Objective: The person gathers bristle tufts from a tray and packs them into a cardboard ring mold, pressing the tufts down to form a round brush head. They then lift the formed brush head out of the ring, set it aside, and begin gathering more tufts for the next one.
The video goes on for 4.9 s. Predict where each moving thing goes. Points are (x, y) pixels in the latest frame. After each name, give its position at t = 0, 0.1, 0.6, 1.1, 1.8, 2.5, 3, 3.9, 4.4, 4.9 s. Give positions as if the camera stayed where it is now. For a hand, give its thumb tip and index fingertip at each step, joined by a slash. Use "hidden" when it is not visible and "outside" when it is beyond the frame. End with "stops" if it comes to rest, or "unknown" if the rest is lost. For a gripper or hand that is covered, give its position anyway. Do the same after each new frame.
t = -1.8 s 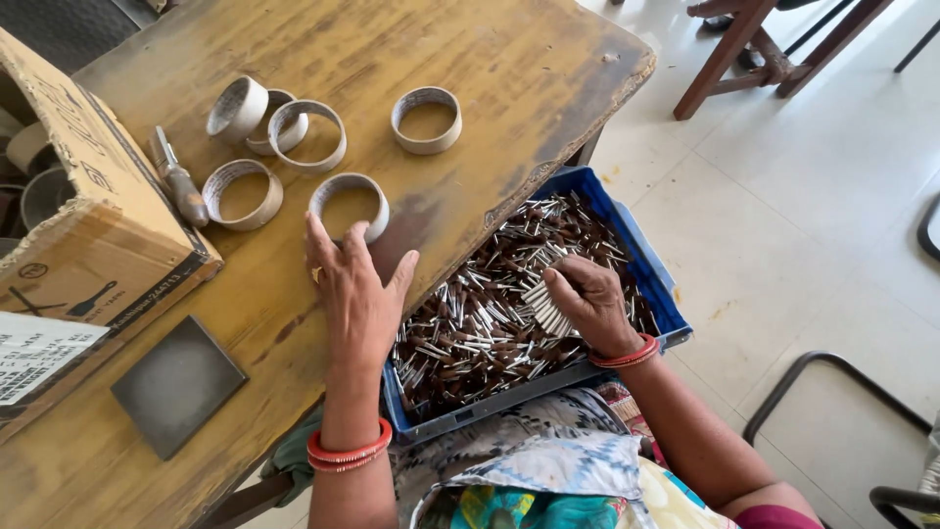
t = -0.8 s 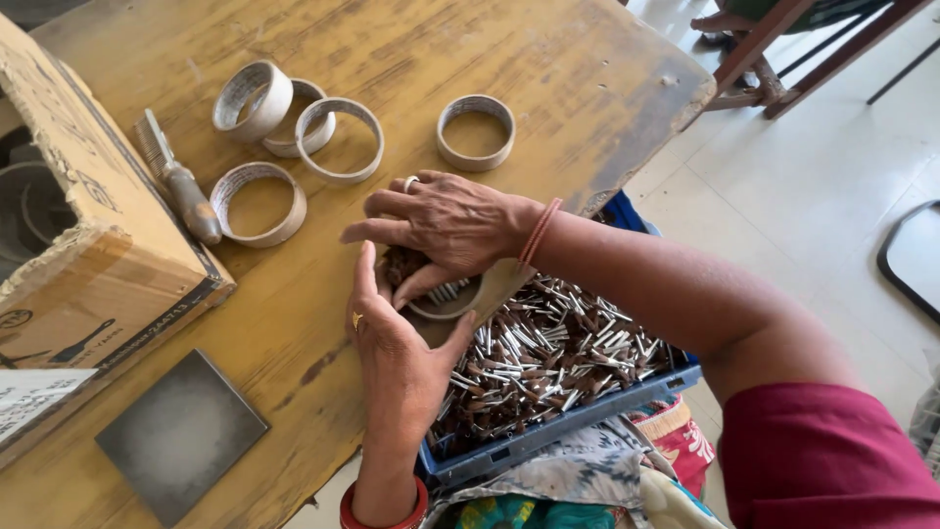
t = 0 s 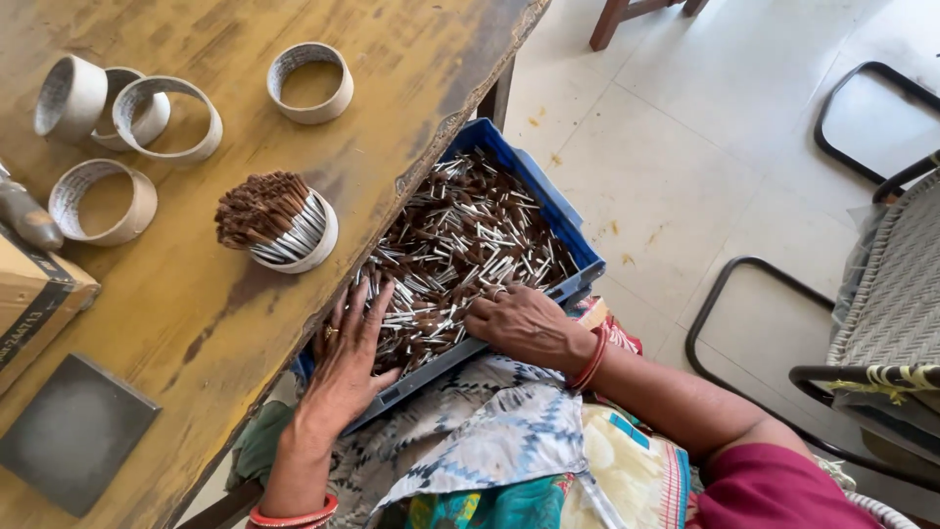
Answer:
bundle of brown bristle tufts with metal ferrules: hidden hidden hidden (451, 272) (461, 247) (451, 238) (447, 267) (442, 244) (453, 267) (448, 253)
blue plastic tray of bristle tufts: (458, 257) (458, 265) (484, 271) (485, 266) (473, 271) stops
left hand: (403, 382)/(393, 284) (396, 388)/(387, 288) (385, 303)/(432, 239) (446, 280)/(442, 266) (482, 273)/(471, 241) (477, 252)/(473, 229) (436, 229)/(460, 236) (461, 252)/(454, 233) (454, 233)/(459, 230) (462, 261)/(445, 232)
right hand: (481, 354)/(484, 327) (482, 337)/(481, 328) (506, 355)/(504, 343) (502, 348)/(494, 336) (460, 260)/(461, 232) (462, 249)/(465, 216) (462, 263)/(454, 245) (465, 249)/(463, 236) (471, 249)/(463, 237) (462, 276)/(446, 264)

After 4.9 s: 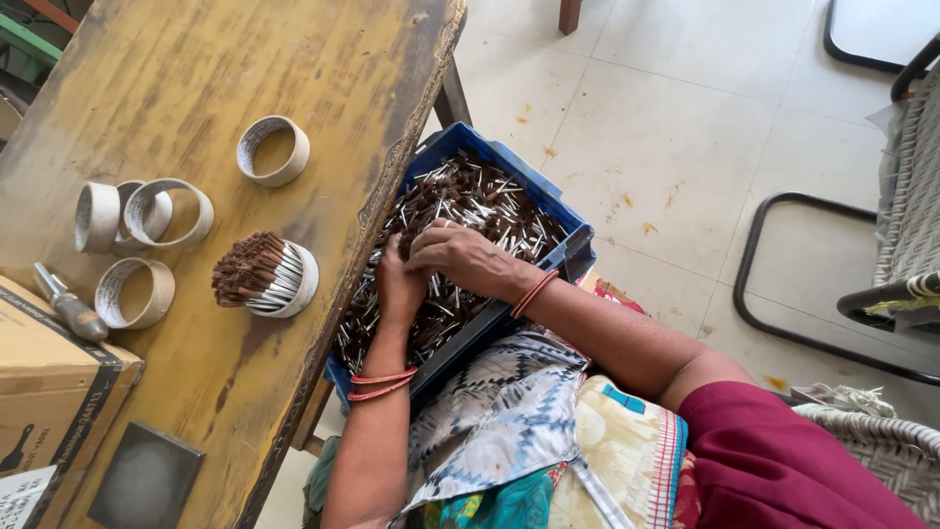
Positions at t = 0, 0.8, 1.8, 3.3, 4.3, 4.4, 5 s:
bundle of brown bristle tufts with metal ferrules: (416, 253) (409, 274) (406, 262) (401, 256) (402, 257) stops
left hand: (438, 258)/(415, 235) (414, 243)/(422, 235) (438, 258)/(435, 229) (435, 253)/(427, 240) (429, 247)/(425, 236) (429, 244)/(422, 229) (431, 253)/(431, 237)
right hand: (427, 270)/(408, 263) (419, 299)/(380, 241) (413, 303)/(383, 222) (419, 266)/(401, 256) (422, 265)/(404, 258) (428, 261)/(410, 250) (414, 298)/(388, 265)

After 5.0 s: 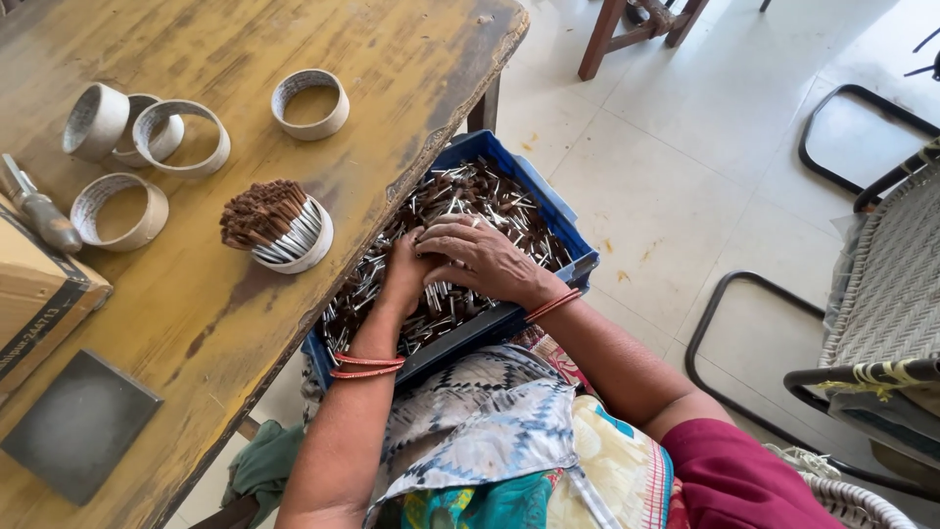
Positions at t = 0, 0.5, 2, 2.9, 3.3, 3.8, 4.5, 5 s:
bundle of brown bristle tufts with metal ferrules: (426, 250) (430, 248) (426, 241) (434, 242) (450, 253) (433, 231) (415, 240) (416, 243)
left hand: (449, 247)/(451, 232) (451, 239)/(444, 228) (424, 217)/(433, 218) (431, 217)/(444, 216) (459, 249)/(463, 234) (451, 247)/(445, 239) (425, 219)/(427, 212) (420, 220)/(425, 220)
right hand: (433, 285)/(417, 246) (453, 239)/(444, 227) (435, 279)/(407, 267) (453, 248)/(440, 232) (452, 292)/(439, 243) (454, 264)/(435, 242) (452, 257)/(426, 248) (450, 254)/(440, 250)

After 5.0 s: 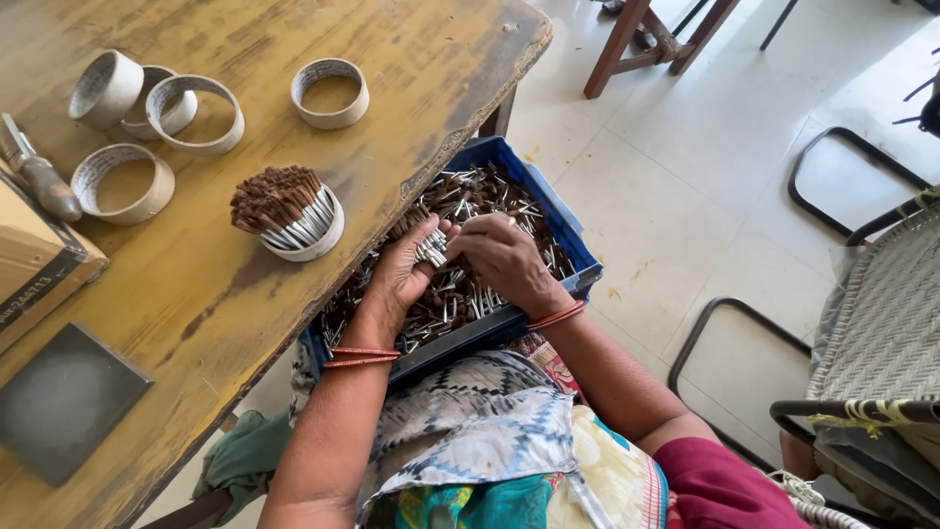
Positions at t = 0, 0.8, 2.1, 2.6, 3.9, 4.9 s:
bundle of brown bristle tufts with metal ferrules: (425, 240) (428, 241) (440, 239) (436, 230) (424, 245) (460, 247)
left hand: (429, 217)/(433, 217) (433, 221)/(442, 217) (460, 261)/(453, 236) (454, 232)/(454, 218) (449, 254)/(444, 222) (477, 272)/(454, 194)
right hand: (460, 253)/(451, 248) (456, 243)/(457, 238) (443, 252)/(439, 219) (457, 244)/(453, 228) (429, 298)/(429, 217) (463, 235)/(460, 228)

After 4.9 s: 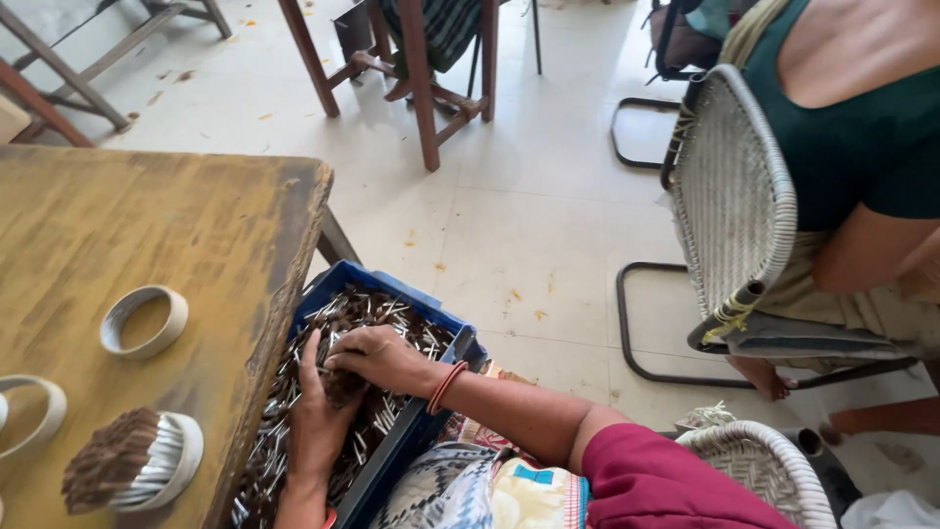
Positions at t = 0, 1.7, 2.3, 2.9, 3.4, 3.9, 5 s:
bundle of brown bristle tufts with metal ferrules: (338, 375) hidden (338, 374) (302, 375) (325, 380) (232, 401) (155, 450)
right hand: (333, 364)/(330, 359) (341, 423)/(296, 381) (320, 368)/(311, 357) (317, 361)/(314, 350) (316, 451)/(253, 398) (135, 447)/(140, 432) (231, 378)/(211, 350)

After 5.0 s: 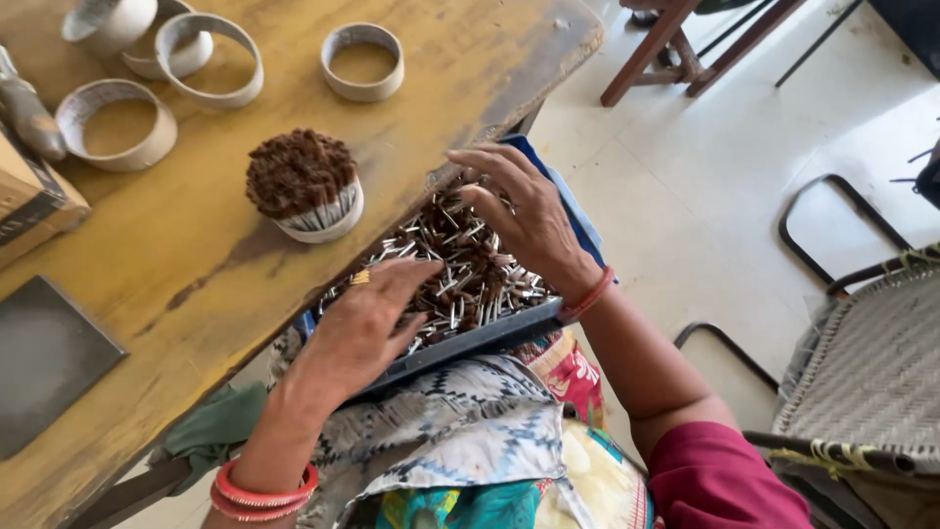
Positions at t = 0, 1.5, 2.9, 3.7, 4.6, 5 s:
bundle of brown bristle tufts with metal ferrules: hidden (442, 256) (433, 235) (455, 228) (450, 246) (445, 246)
left hand: (409, 311)/(412, 246) (452, 231)/(461, 238) (446, 218)/(450, 212) (476, 229)/(465, 213) (473, 250)/(476, 230) (455, 224)/(457, 218)
right hand: (458, 200)/(452, 159) (460, 261)/(460, 245) (458, 253)/(453, 243) (484, 229)/(477, 223) (445, 285)/(441, 208) (481, 239)/(471, 226)

